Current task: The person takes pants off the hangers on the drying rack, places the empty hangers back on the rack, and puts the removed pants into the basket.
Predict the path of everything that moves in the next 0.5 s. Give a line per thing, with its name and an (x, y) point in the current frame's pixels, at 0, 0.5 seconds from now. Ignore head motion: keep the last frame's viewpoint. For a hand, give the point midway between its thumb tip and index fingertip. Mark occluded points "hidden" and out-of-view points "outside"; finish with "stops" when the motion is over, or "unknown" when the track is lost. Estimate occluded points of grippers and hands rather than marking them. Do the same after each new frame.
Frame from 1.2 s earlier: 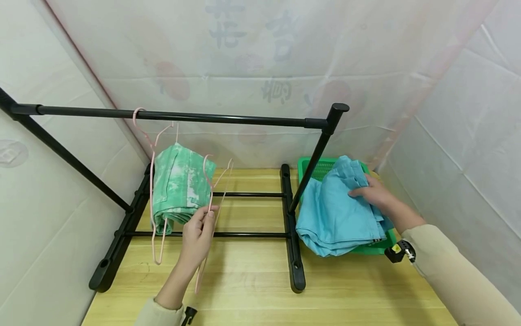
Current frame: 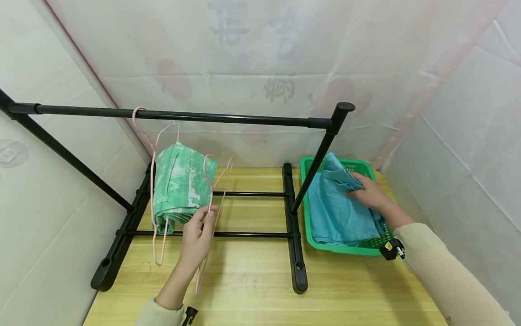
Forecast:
right hand: (351, 181) (367, 170)

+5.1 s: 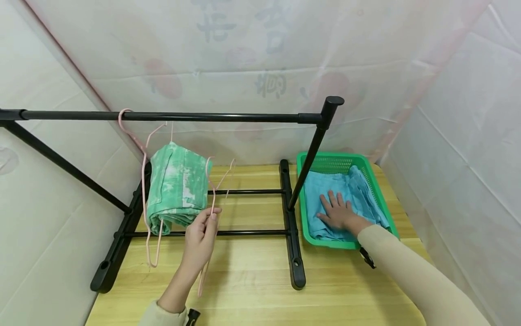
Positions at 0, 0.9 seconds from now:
right hand: (324, 206) (320, 149)

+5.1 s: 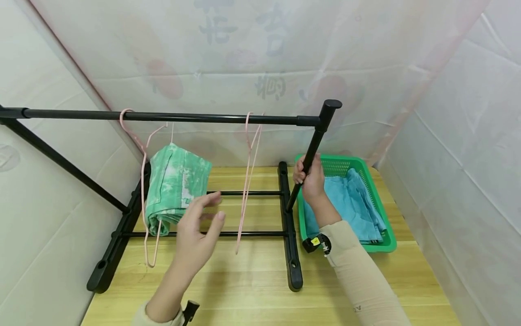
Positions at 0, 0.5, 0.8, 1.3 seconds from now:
left hand: (222, 205) (148, 201) (136, 190) (140, 184)

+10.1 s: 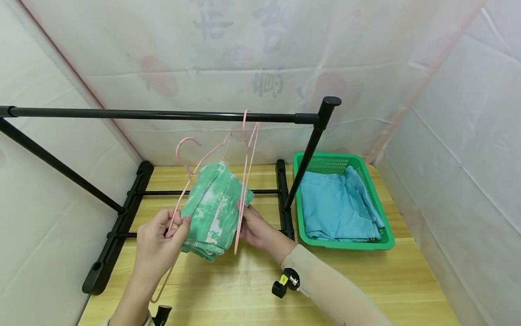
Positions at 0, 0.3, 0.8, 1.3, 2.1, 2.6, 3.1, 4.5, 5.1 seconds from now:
pink wire hanger: (182, 199) (182, 200) (183, 201) (182, 201) (186, 203) (185, 204) (191, 207) (191, 208) (186, 206)
green and white tie-dye pants: (214, 210) (214, 211) (215, 213) (216, 214) (222, 217) (221, 219) stops
left hand: (184, 225) (185, 226) (186, 227) (184, 228) (188, 229) (189, 228) (192, 220) (192, 217) (188, 212)
right hand: (236, 201) (234, 203) (232, 203) (231, 203) (237, 204) (238, 205) (237, 207) (240, 220) (237, 225)

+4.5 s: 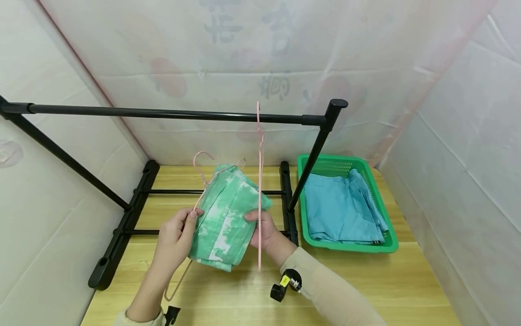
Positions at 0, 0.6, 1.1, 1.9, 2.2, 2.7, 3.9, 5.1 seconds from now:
pink wire hanger: (198, 206) (193, 204) (184, 203) (180, 203) (179, 203) stops
green and white tie-dye pants: (228, 219) (225, 218) (223, 216) (226, 211) (228, 209) (232, 205) (237, 201) (239, 201)
left hand: (199, 215) (195, 210) (185, 206) (179, 206) (178, 205) (176, 206) (174, 205) (171, 204)
right hand: (246, 219) (242, 223) (245, 225) (253, 222) (257, 220) (261, 213) (271, 202) (275, 203)

